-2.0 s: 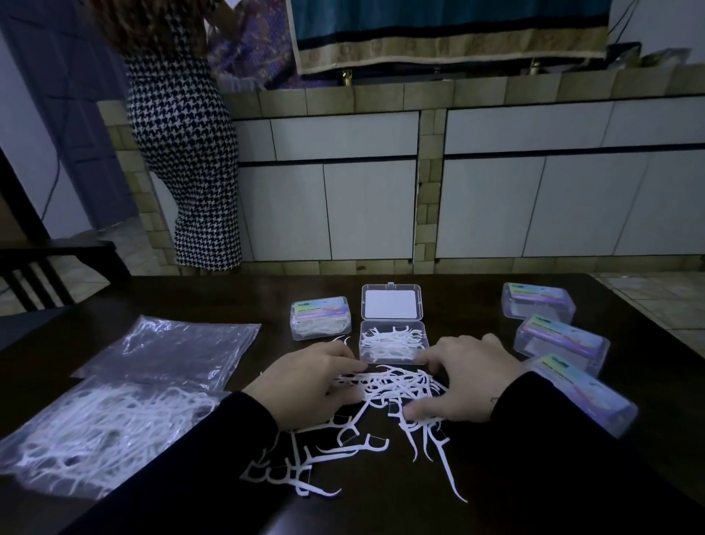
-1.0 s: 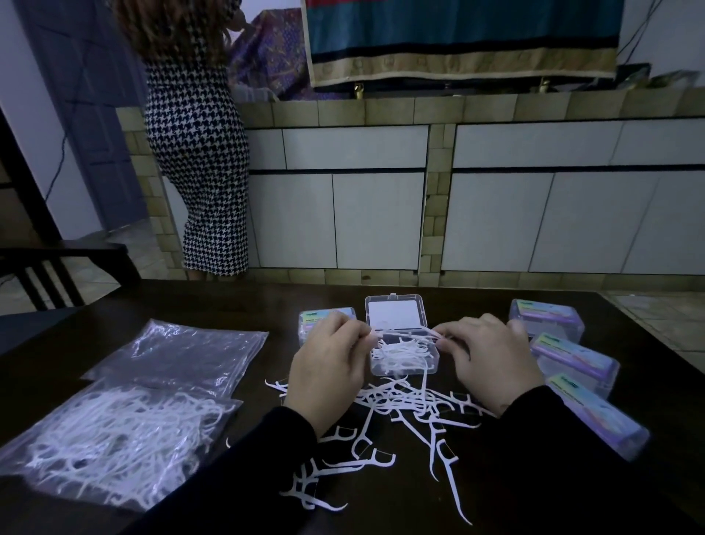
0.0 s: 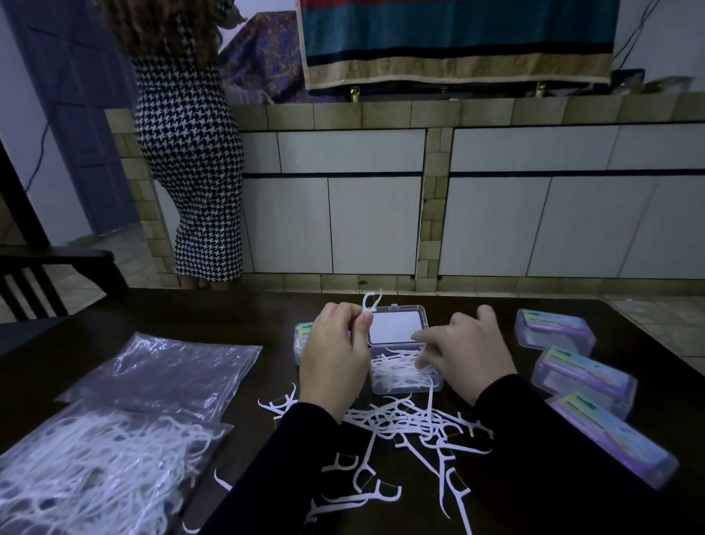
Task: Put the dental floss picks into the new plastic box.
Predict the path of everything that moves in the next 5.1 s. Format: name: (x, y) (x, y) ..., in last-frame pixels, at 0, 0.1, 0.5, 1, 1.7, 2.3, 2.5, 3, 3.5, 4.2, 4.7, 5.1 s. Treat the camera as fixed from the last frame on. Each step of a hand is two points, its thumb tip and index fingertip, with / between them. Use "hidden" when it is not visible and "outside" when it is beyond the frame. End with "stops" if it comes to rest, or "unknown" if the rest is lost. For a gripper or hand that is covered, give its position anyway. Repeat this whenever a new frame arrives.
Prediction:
bunch of white floss picks: (370, 306) (371, 306) (373, 308) (371, 303) (367, 346) (387, 374) (389, 375) (399, 373) (402, 375) hidden hidden hidden
bunch of white floss picks: (401, 419) (401, 419) (401, 419) (401, 419) (401, 419) (401, 419) (401, 419) (401, 419) (401, 419) (393, 428) (394, 422) (396, 381)
left hand: (367, 308)/(369, 317) (368, 309)/(370, 317) (369, 312)/(370, 319) (367, 309)/(370, 317) (389, 334)/(388, 332) (393, 367)/(393, 361) (376, 373)/(373, 373) (394, 358)/(394, 363) (392, 389)/(396, 387) (371, 419)/(377, 409) (372, 401)/(374, 395) (355, 381)/(354, 383)
right hand: (411, 337)/(404, 320) (414, 334)/(406, 319) (395, 351)/(388, 329) (401, 373)/(415, 330) (390, 385)/(405, 342) (389, 387)/(406, 344) (390, 386)/(407, 343) (393, 383)/(408, 338) (410, 415)/(394, 395) (407, 419)/(398, 396) (408, 406)/(405, 398) (422, 367)/(414, 359)

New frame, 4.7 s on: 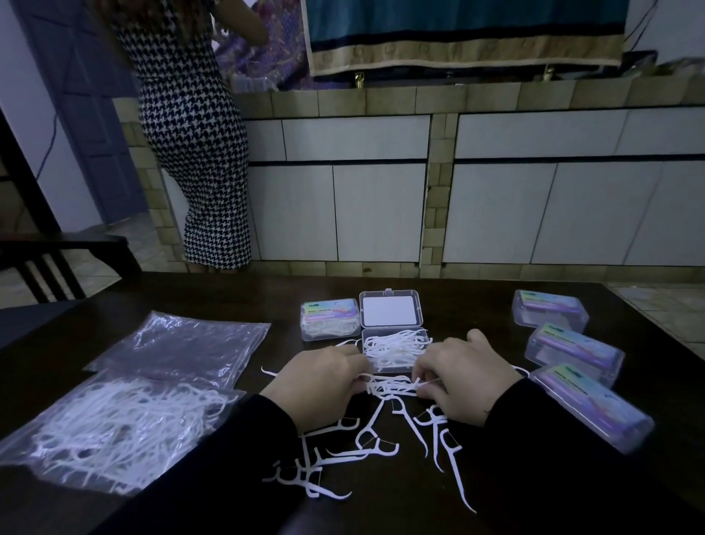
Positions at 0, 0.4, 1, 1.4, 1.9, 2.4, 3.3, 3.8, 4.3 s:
bunch of white floss picks: (392, 386) (395, 350) (377, 327) (370, 324) (388, 342) (387, 346) (399, 347) (397, 344) (390, 348)
left hand: (373, 370)/(375, 366) (357, 351)/(356, 354) (354, 324)/(354, 324) (352, 330)/(350, 337) (373, 336)/(373, 336) (356, 337)/(359, 328) (399, 344)/(405, 325) (412, 341)/(408, 323) (368, 332)/(367, 316)
right hand: (406, 376)/(404, 369) (420, 340)/(413, 333) (404, 343)/(400, 332) (396, 323)/(402, 303) (404, 356)/(410, 310) (399, 359)/(406, 313) (396, 360)/(404, 314) (398, 361)/(405, 313) (395, 364)/(410, 313)

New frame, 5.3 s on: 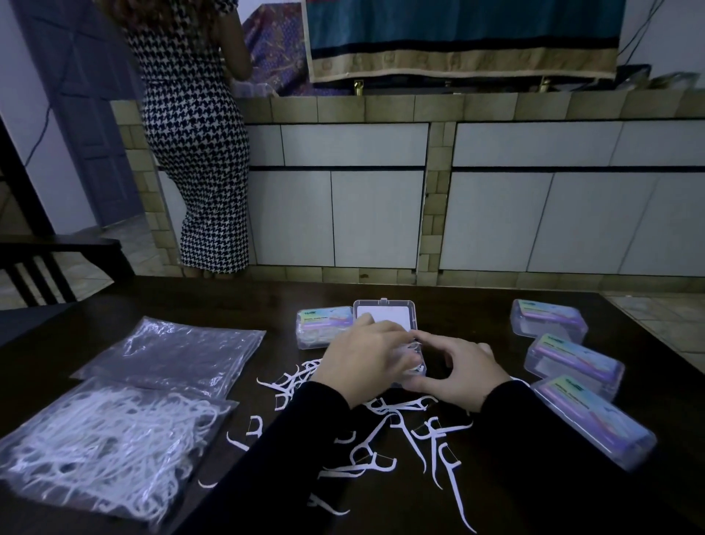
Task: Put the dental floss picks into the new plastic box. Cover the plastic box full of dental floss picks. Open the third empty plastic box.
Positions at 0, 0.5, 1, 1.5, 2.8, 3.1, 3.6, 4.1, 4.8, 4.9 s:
clear plastic floss box with pastel label: (388, 353) (391, 353) (391, 353) (401, 356) (406, 348) (410, 349) (470, 332) stops
clear plastic floss box with pastel label: (574, 365) (574, 365) (574, 365) (574, 365) (574, 365) (574, 365) (571, 363) (560, 347) (420, 351) (422, 350)
left hand: (420, 349)/(418, 329) (423, 356)/(421, 342) (360, 318)/(362, 298) (381, 350)/(393, 335) (394, 355)/(396, 335) (403, 354)/(396, 336) (527, 340)/(532, 313) (526, 347)/(533, 328) (405, 356)/(412, 334) (411, 354)/(416, 332)
right hand: (397, 371)/(408, 321) (398, 371)/(408, 321) (398, 374)/(416, 312) (405, 364)/(427, 304) (409, 355)/(420, 311) (410, 355)/(420, 309) (560, 352)/(574, 319) (550, 363)/(567, 322) (420, 363)/(424, 317) (426, 363)/(427, 317)

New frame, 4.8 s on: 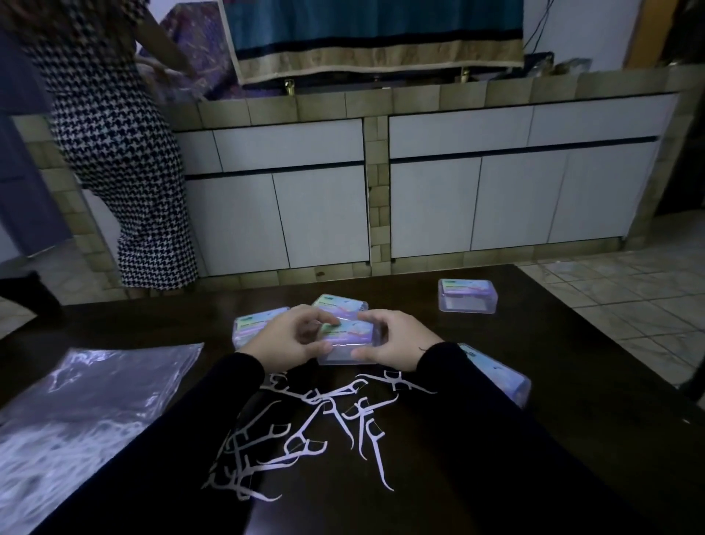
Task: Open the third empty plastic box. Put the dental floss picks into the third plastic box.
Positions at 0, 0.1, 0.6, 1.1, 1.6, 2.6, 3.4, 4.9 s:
bunch of white floss picks: hidden hidden hidden (362, 406) (362, 406) (356, 400) (337, 402) (309, 396)
left hand: (336, 346)/(341, 325) (341, 344)/(347, 323) (366, 354)/(355, 320) (335, 297)/(327, 317) (325, 297)/(310, 276) (324, 417)/(333, 387) (311, 411)/(330, 390) (282, 376)/(292, 370)
right hand: (350, 351)/(354, 308) (356, 350)/(357, 307) (362, 361)/(359, 315) (348, 362)/(367, 294) (414, 338)/(421, 322) (358, 442)/(377, 390) (348, 397)/(350, 380) (329, 404)/(328, 383)

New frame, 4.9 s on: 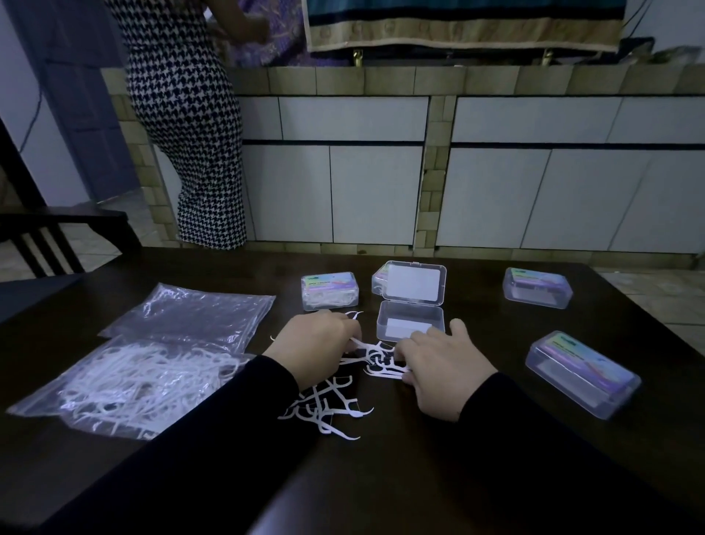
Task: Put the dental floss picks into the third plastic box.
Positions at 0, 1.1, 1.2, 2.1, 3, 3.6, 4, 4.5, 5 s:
bunch of white floss picks: (377, 357) (395, 272) (401, 252) (405, 307) (402, 334) stops
bunch of white floss picks: hidden (303, 343) (303, 343) (303, 343) (303, 343) (322, 372) (315, 369) (325, 356) (326, 361)
left hand: (354, 335)/(362, 332) (378, 278)/(381, 275) (392, 264)/(395, 259) (412, 301)/(412, 306) (414, 312)/(409, 301) (340, 316)/(343, 321) (261, 416)/(267, 386) (286, 337)/(294, 333) (288, 343)/(301, 339)
right hand: (397, 368)/(395, 349) (431, 293)/(427, 280) (424, 297)/(419, 283) (408, 331)/(425, 292) (410, 338)/(426, 298) (332, 392)/(346, 336) (307, 408)/(322, 347) (353, 311)/(323, 295) (343, 318)/(329, 318)

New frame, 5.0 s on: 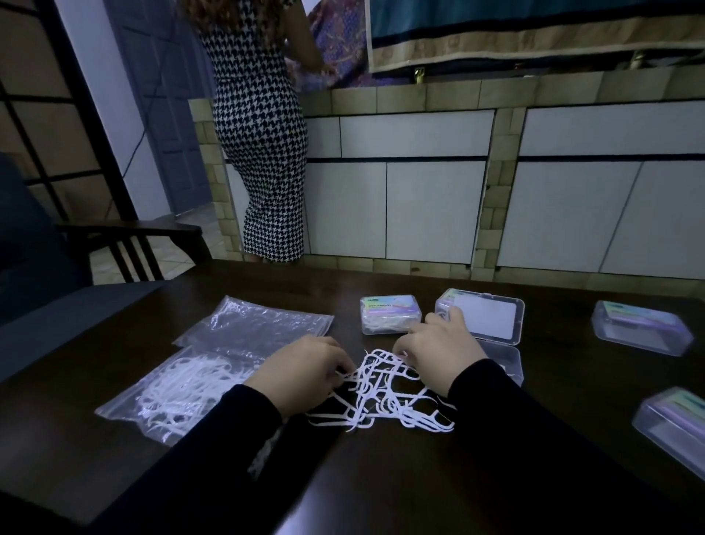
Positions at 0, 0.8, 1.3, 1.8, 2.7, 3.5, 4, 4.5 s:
bunch of white floss picks: (383, 389) (375, 397) (388, 386) (405, 379) (430, 301) (454, 288) (477, 358) (487, 367)
left hand: (347, 370)/(360, 365) (351, 414)/(364, 379) (361, 398)/(363, 390) (385, 374)/(376, 374) (411, 296)/(411, 300) (452, 290)/(462, 291) (495, 328)/(492, 317) (498, 350)/(490, 358)
right hand: (405, 347)/(390, 344) (391, 397)/(393, 375) (409, 382)/(418, 378) (415, 369)/(422, 362) (465, 315)/(469, 327) (479, 336)/(497, 315) (484, 380)/(495, 326) (483, 380)/(492, 328)

